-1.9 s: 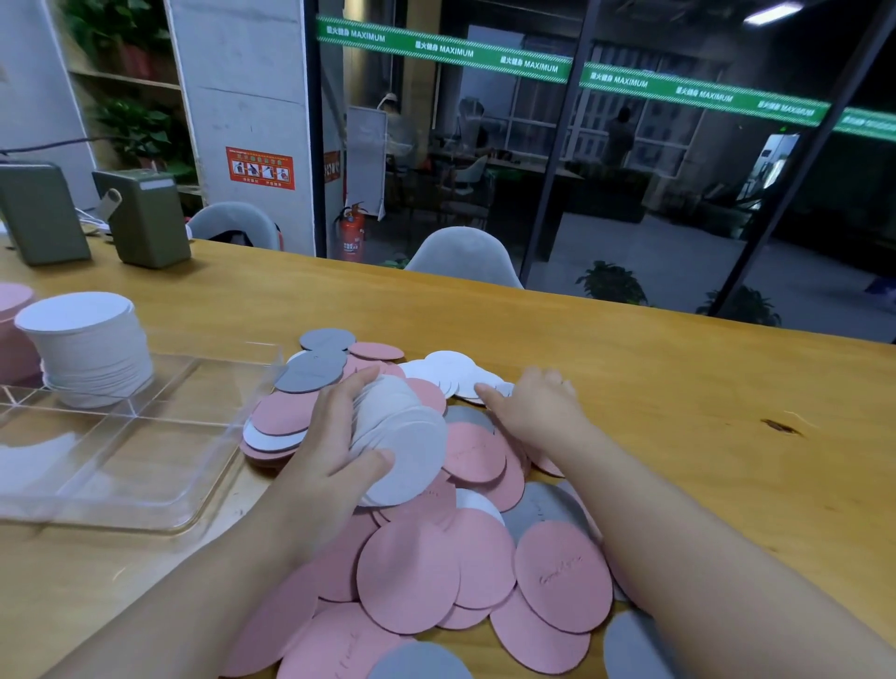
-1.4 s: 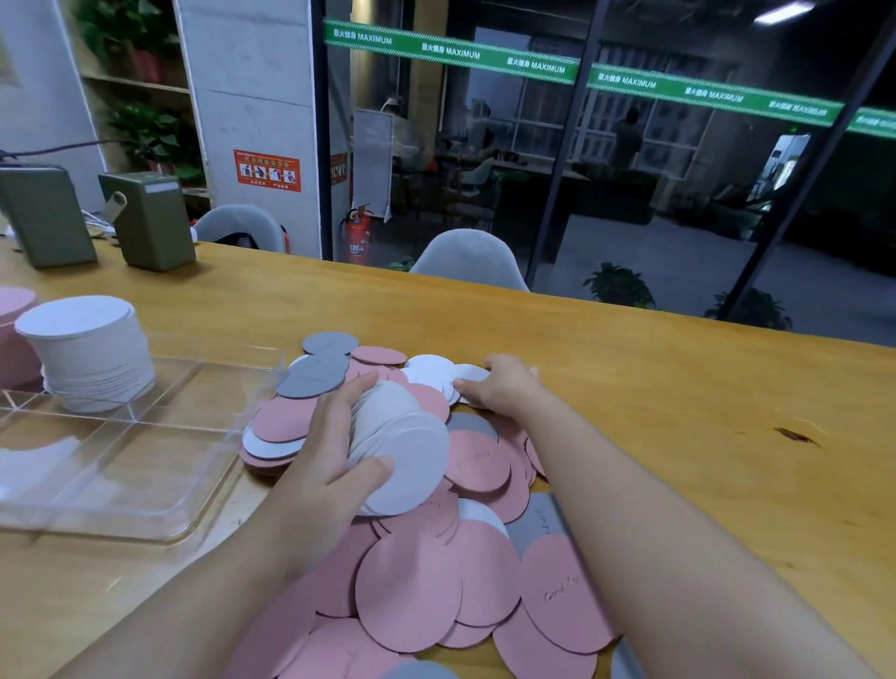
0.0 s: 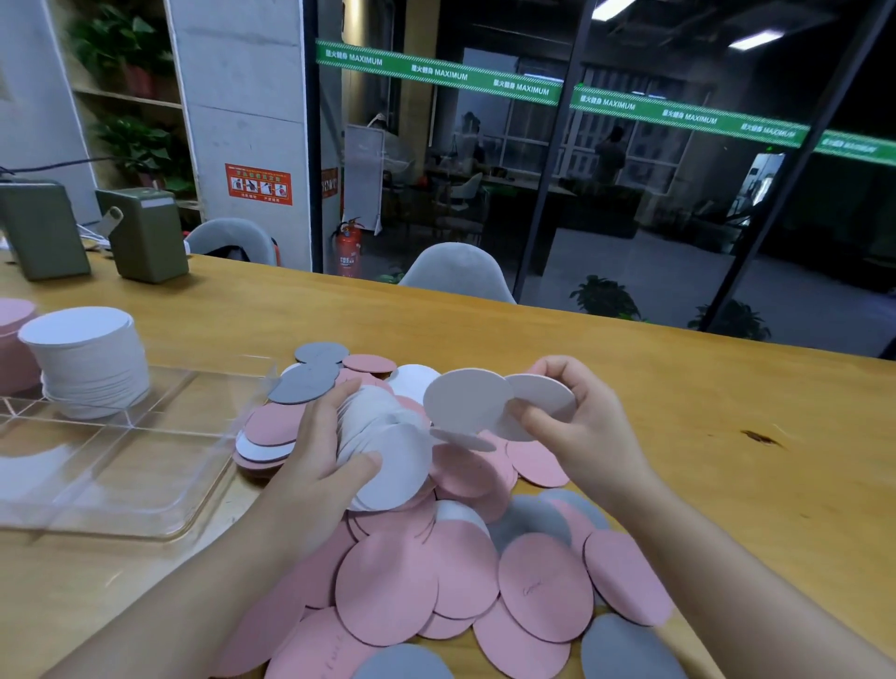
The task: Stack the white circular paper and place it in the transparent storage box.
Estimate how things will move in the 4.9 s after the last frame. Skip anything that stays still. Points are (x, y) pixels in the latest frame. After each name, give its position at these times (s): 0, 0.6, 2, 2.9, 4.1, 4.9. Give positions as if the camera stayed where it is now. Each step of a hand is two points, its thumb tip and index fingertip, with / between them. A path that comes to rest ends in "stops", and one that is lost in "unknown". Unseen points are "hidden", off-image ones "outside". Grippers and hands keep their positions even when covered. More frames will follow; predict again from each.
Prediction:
stack of white paper circles: (384, 449) (387, 450) (350, 446) (357, 452) (332, 423) (335, 423)
left hand: (376, 457)/(369, 376) (416, 473)/(376, 376) (365, 457)/(340, 357) (369, 466)/(358, 375) (350, 437)/(310, 349) (353, 435)/(312, 348)
right hand: (511, 405)/(522, 392) (445, 460)/(452, 452) (495, 426)/(500, 437) (428, 380)/(424, 383) (388, 423)/(426, 409) (439, 353)/(439, 346)

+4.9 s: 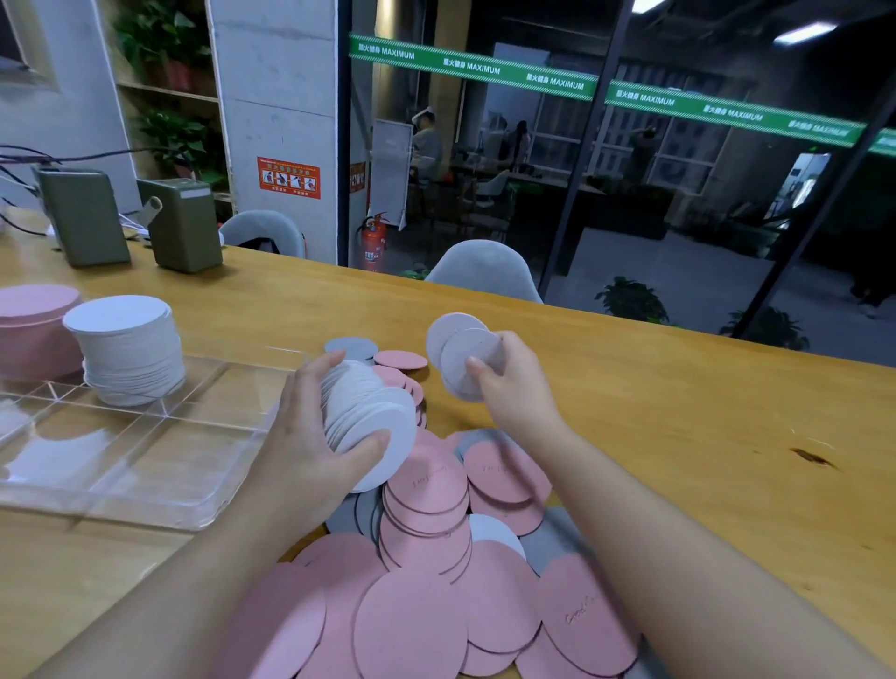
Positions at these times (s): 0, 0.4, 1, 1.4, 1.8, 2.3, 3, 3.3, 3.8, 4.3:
stack of white paper circles: (370, 423) (385, 428) (418, 457) (317, 539) (283, 618) (276, 630) (270, 621) (246, 601) (226, 608) (221, 615)
left hand: (387, 437)/(347, 345) (421, 426)/(365, 341) (428, 477)/(420, 376) (328, 584)/(307, 409) (276, 664)/(268, 492) outside/(242, 493) (294, 648)/(231, 491) (272, 607)/(195, 493) (245, 663)/(189, 489) (242, 670)/(180, 493)
right hand: (473, 354)/(474, 346) (470, 446)/(483, 440) (490, 504)/(512, 504) (488, 531)/(533, 547) (500, 523)/(505, 535) (536, 455)/(538, 468) (353, 529)/(374, 561) (327, 435)/(322, 431) (308, 459)/(345, 449) (382, 460)/(375, 455)

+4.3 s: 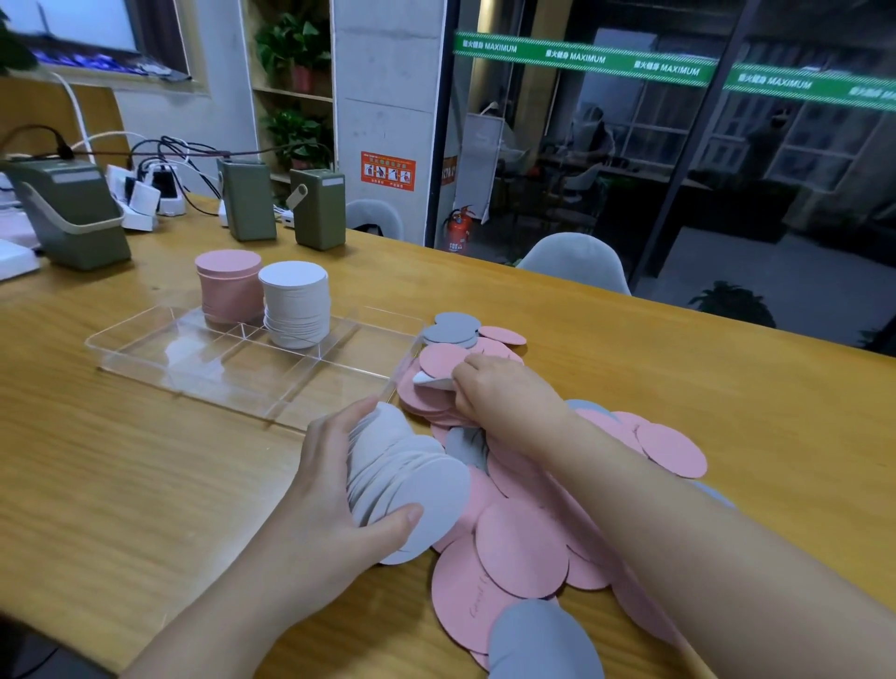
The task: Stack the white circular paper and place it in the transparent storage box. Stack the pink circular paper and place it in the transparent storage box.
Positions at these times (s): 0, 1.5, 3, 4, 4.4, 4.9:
stack of white paper circles: (405, 483) (393, 504) (375, 524) (372, 314) stops
left hand: (417, 524)/(379, 394) (409, 594)/(370, 411) (349, 582)/(380, 418) (350, 282)/(361, 267) (354, 302)/(352, 291) (372, 333)/(359, 311)
right hand: (488, 416)/(487, 408) (422, 547)/(447, 414) (400, 576)/(399, 424) (394, 295)/(383, 304) (392, 288)/(396, 312) (470, 362)/(456, 359)

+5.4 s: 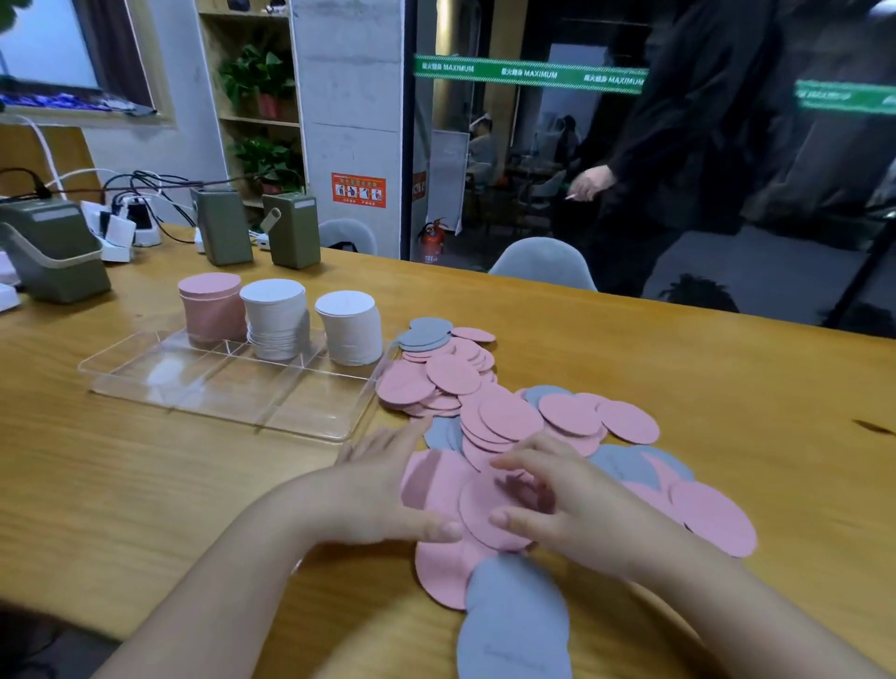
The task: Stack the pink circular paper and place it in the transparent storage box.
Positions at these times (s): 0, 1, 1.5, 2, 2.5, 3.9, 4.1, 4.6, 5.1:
stack of pink paper circles: (428, 484) (441, 490) (425, 477) (433, 470) (429, 441) (382, 434) (384, 433) (412, 446) (405, 434)
left hand: (467, 540)/(437, 407) (463, 512)/(457, 424) (441, 449)/(446, 442) (444, 441)/(447, 420) (425, 430)/(415, 415) (370, 401)/(399, 386) (379, 398)/(402, 389) (417, 439)/(436, 393) (408, 422)/(433, 385)
right hand: (485, 508)/(477, 455) (512, 495)/(529, 432) (543, 441)/(544, 450) (512, 458)/(510, 483) (455, 540)/(479, 510) (437, 497)/(453, 462) (437, 466)/(449, 450) (457, 414)/(461, 418) (467, 437)/(496, 422)

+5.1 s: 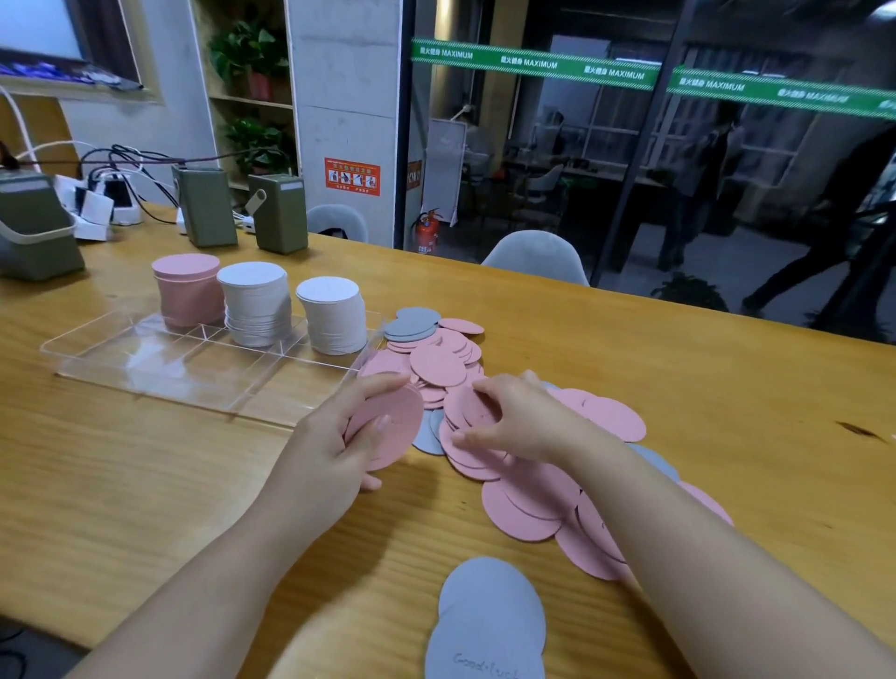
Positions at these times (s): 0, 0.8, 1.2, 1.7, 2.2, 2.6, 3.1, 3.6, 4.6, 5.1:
stack of pink paper circles: (384, 426) (407, 434) (416, 447) (390, 431) (398, 435) (437, 454) (438, 461) (497, 428) (540, 445) (536, 445)
left hand: (387, 414)/(412, 376) (437, 442)/(443, 399) (408, 456)/(444, 396) (383, 435)/(410, 384) (385, 435)/(419, 387) (440, 460)/(452, 409) (424, 468)/(459, 412) (481, 427)/(523, 385) (539, 437)/(568, 401) (535, 436)/(561, 405)
right hand: (449, 431)/(480, 415) (403, 470)/(426, 397) (445, 430)/(431, 391) (410, 452)/(452, 410) (497, 430)/(480, 390) (453, 450)/(471, 435) (525, 478)/(522, 445) (522, 494)/(562, 508) (611, 520)/(599, 459) (594, 554)/(550, 482)

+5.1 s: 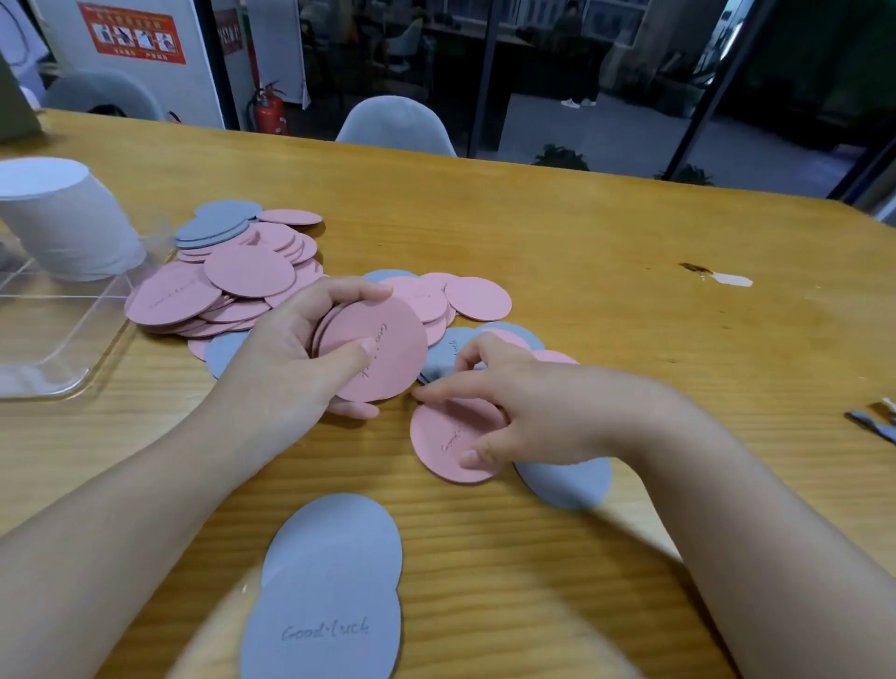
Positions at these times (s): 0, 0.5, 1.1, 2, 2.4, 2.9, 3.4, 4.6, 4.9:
stack of pink paper circles: (371, 347) (376, 356) (399, 377) (396, 370) (392, 362) (399, 352) (370, 353) (287, 299) (285, 299)
left hand: (374, 336)/(391, 290) (383, 335)/(402, 305) (405, 368)/(426, 308) (403, 373)/(426, 320) (399, 362)/(420, 312) (422, 369)/(426, 307) (374, 358)/(400, 297) (298, 291)/(294, 229) (295, 289)/(291, 228)
right hand: (456, 451)/(403, 385) (450, 414)/(452, 388) (523, 370)/(513, 332) (494, 369)/(524, 334) (546, 302)/(539, 297) (434, 358)/(460, 338) (462, 297)/(466, 286) (401, 315)/(377, 274) (395, 348)/(353, 294)

